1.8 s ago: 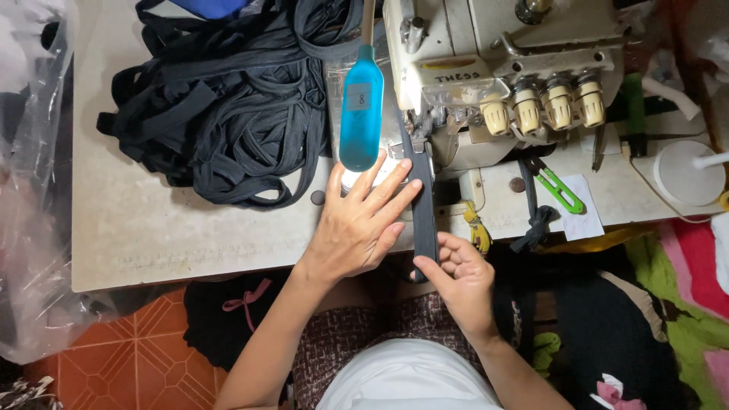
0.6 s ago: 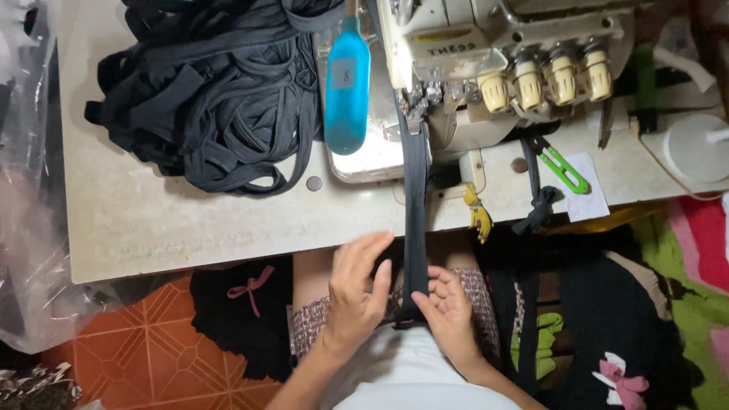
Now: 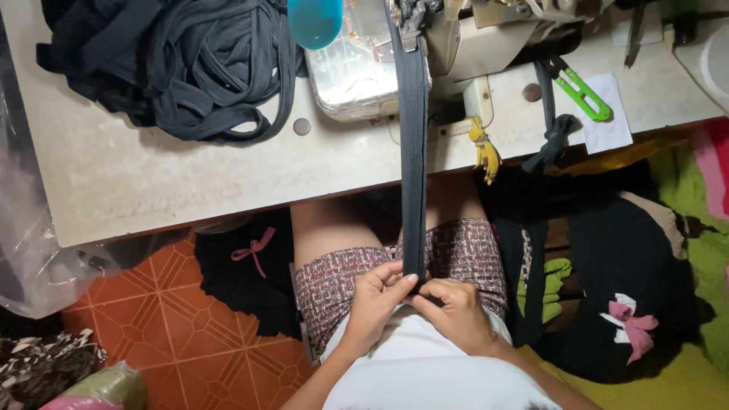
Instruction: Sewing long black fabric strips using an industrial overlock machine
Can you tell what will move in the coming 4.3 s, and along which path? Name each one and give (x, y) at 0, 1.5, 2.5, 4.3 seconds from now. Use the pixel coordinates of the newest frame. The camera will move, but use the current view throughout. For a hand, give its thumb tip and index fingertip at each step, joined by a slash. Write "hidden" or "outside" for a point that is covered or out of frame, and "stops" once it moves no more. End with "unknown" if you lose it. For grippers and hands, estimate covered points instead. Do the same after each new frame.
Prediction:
long black fabric strip: (413, 165) (420, 163) (411, 100) outside
left hand: (415, 278)/(419, 261) (365, 115)/(408, 94) (393, 154)/(419, 135) (334, 63)/outside
right hand: (412, 296)/(418, 301) (424, 247)/(414, 242) (420, 168)/(416, 145) (497, 196)/(497, 221)

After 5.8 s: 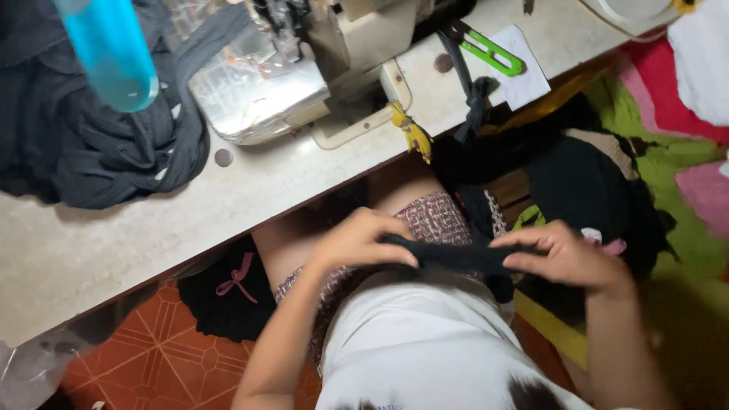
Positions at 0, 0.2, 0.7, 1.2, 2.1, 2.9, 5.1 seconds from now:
long black fabric strip: (456, 256) (454, 245) (452, 250) (471, 215) (427, 254) (411, 250) (404, 315)
left hand: (419, 268)/(418, 251) (385, 244)/(379, 242) (411, 247)/(412, 209) (372, 223)/(380, 223) (371, 268)/(369, 260) (360, 246)/(356, 251) unknown
right hand: (508, 259)/(494, 247) (534, 279)/(525, 249) (504, 263)/(502, 238) (571, 230)/(547, 210) (502, 263)/(500, 226) (450, 270)/(445, 234) (402, 331)/(378, 296)

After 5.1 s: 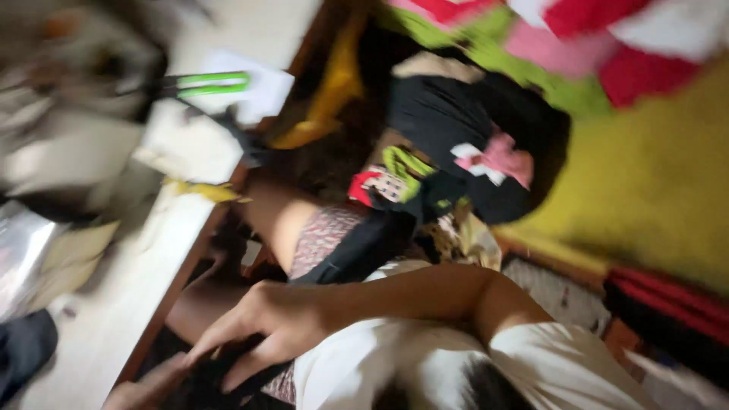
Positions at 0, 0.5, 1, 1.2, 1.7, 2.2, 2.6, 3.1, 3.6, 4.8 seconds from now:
long black fabric strip: (233, 370) (101, 268) (109, 241) (108, 244) (115, 255) (138, 261) (116, 266) (94, 258) (78, 246) (203, 195)
right hand: (231, 389)/(191, 371) (202, 279)/(185, 257) (235, 240)/(214, 212) (233, 207)/(223, 206) (253, 224)/(266, 228) (241, 295)/(249, 281) (213, 310)/(235, 298) (179, 296)/(196, 311) (133, 269)/(144, 282) (265, 232)/(259, 219)

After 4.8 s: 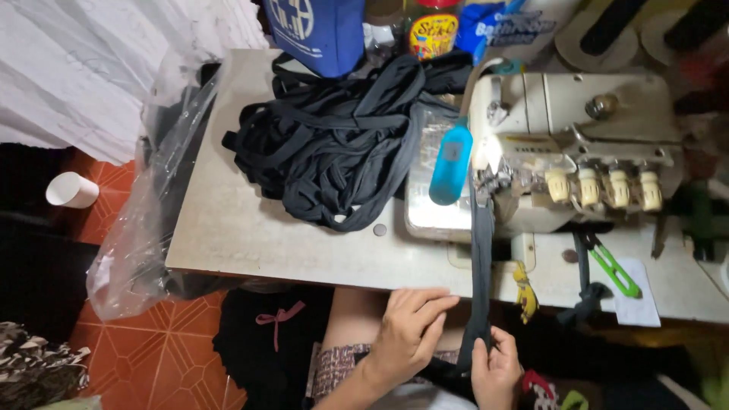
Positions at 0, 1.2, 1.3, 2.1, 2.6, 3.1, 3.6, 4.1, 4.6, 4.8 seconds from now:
long black fabric strip: (481, 273) (470, 286) (471, 285) (483, 287) (475, 285) (472, 280) (483, 242) (479, 235) (468, 268) (465, 270)
left hand: (442, 314)/(456, 300) (455, 392)/(461, 368) (459, 390)/(463, 372) (436, 338)/(441, 317) (440, 248)/(466, 235) (447, 262)/(475, 243) (461, 283)/(480, 242) (455, 263)/(475, 245) (440, 365)/(441, 339) (446, 356)/(446, 348)
right hand: (481, 339)/(488, 328) (458, 395)/(465, 398) (459, 397)/(464, 399) (471, 394)/(460, 384) (470, 358)/(464, 344) (469, 323)/(459, 316) (485, 273)/(479, 277) (484, 258)/(484, 257) (466, 321)/(468, 306) (465, 335)/(458, 316)

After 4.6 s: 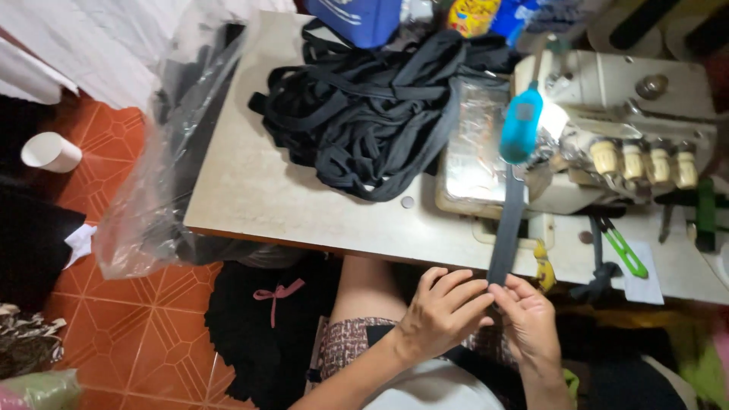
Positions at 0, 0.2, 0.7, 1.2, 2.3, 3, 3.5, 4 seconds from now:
long black fabric strip: (507, 233) (504, 236) (504, 236) (510, 241) (513, 226) (519, 185) (519, 156) hidden
long black fabric strip: (461, 355) (461, 355) (461, 355) (461, 355) (461, 355) (461, 355) (461, 355) (433, 338)
left hand: (493, 315)/(489, 294) (493, 309)/(491, 302) (494, 305)/(496, 301) (498, 309)/(500, 307) (492, 221)/(529, 206) (493, 204)/(520, 194) (516, 214)/(543, 187) (405, 342)/(408, 331)
right hand: (493, 288)/(495, 274) (494, 299)/(485, 283) (491, 305)/(491, 278) (491, 308)/(496, 284) (501, 260)/(493, 262) (520, 193)/(509, 219) (507, 257)/(503, 287) (460, 347)/(472, 343)

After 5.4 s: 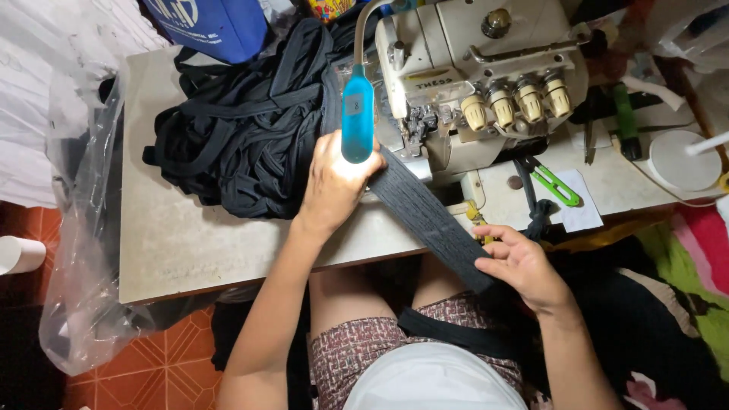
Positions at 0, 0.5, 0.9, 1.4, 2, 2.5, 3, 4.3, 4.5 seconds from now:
long black fabric strip: (431, 222) (433, 224) (436, 221) (419, 241) (430, 232) (430, 226) (428, 214) (423, 224) (412, 241)
left hand: (379, 160)/(379, 159) (357, 193)/(361, 186) (366, 169)/(358, 177) (369, 178)/(376, 173) (405, 192)/(419, 156) (408, 206)/(417, 173) (415, 218)/(423, 183) (411, 293)/(402, 268) (412, 334)/(409, 330)
right hand: (476, 262)/(473, 233) (517, 269)/(511, 269) (522, 278)/(524, 287) (467, 309)/(466, 298) (440, 320)/(452, 322) (438, 310)/(451, 322) (435, 271)/(425, 284) (417, 303)/(411, 298) (417, 336)/(425, 337)

